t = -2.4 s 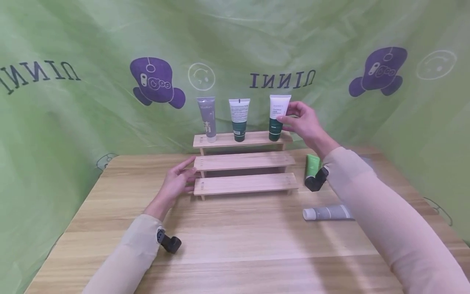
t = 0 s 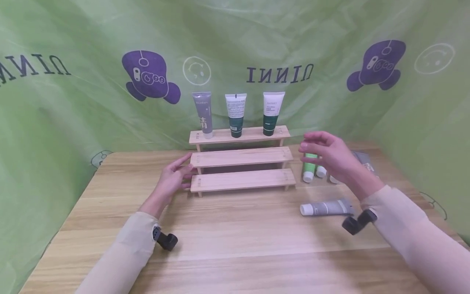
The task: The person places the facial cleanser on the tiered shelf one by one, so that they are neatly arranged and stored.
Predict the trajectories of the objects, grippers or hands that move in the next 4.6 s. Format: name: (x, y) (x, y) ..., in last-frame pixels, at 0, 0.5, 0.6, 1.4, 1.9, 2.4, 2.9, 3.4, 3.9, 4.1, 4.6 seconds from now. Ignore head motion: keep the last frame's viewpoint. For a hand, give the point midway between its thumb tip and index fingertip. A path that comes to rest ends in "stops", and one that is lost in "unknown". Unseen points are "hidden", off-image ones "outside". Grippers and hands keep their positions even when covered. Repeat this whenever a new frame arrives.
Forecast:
gray tube with white cap: (327, 208) (327, 208) (327, 208) (327, 208) (327, 208) (325, 206) (321, 207) stops
right hand: (303, 142) (325, 180) (328, 187) (340, 220) (349, 216) (350, 207) (337, 199) (325, 198) (318, 203) stops

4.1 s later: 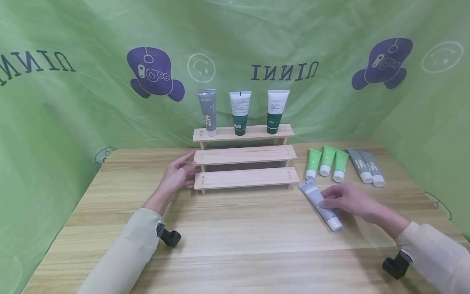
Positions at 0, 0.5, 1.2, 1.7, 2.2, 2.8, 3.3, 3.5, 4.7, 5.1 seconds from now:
gray tube with white cap: (321, 205) (321, 206) (324, 203) (321, 203) (308, 197) (285, 189) (263, 180) (250, 172) (216, 139) (212, 137)
right hand: (322, 202) (323, 204) (328, 201) (326, 199) (312, 193) (289, 186) (267, 178) (254, 171) (221, 136) (216, 135)

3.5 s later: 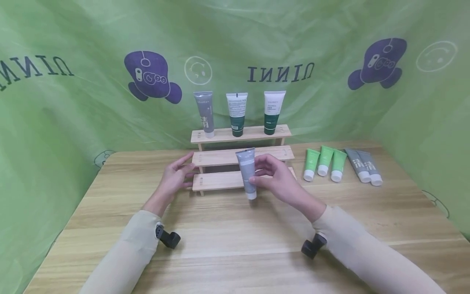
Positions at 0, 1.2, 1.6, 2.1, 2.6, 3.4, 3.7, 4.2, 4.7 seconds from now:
gray tube with white cap: (248, 173) (214, 140) (210, 138) (208, 140) stops
right hand: (252, 172) (218, 137) (213, 136) (211, 140) (210, 141) (236, 160) (262, 177) (301, 206) (340, 205)

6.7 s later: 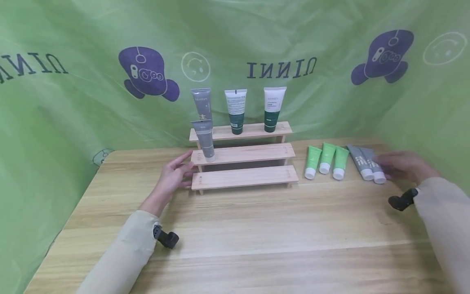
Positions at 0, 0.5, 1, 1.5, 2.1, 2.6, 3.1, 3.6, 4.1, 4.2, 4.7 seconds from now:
gray tube with white cap: hidden hidden (373, 166) (374, 166) (378, 169) (382, 173) (377, 184) (354, 192) (321, 196) (319, 197) (287, 186)

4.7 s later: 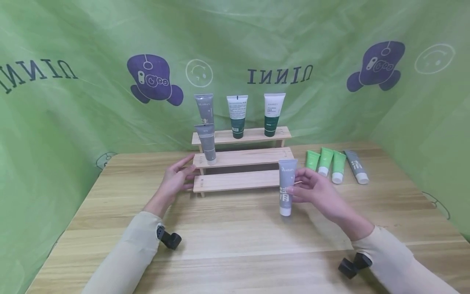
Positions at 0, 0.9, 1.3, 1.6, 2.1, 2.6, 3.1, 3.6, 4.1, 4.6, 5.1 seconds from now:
gray tube with white cap: (286, 187) (256, 160) (243, 148) (240, 140) stops
right hand: (290, 185) (259, 157) (247, 145) (242, 138) (242, 136) (241, 137) (241, 140) (253, 143) (273, 154) (300, 184) (344, 203)

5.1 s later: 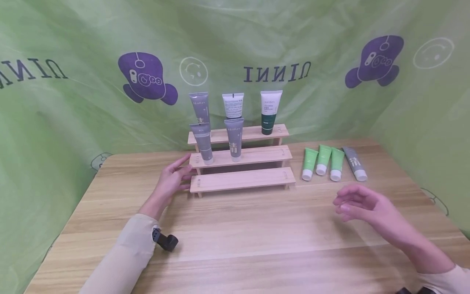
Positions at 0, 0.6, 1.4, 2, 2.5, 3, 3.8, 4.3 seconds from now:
right hand: (342, 202) (372, 202) (377, 178) (367, 162) (358, 165) stops

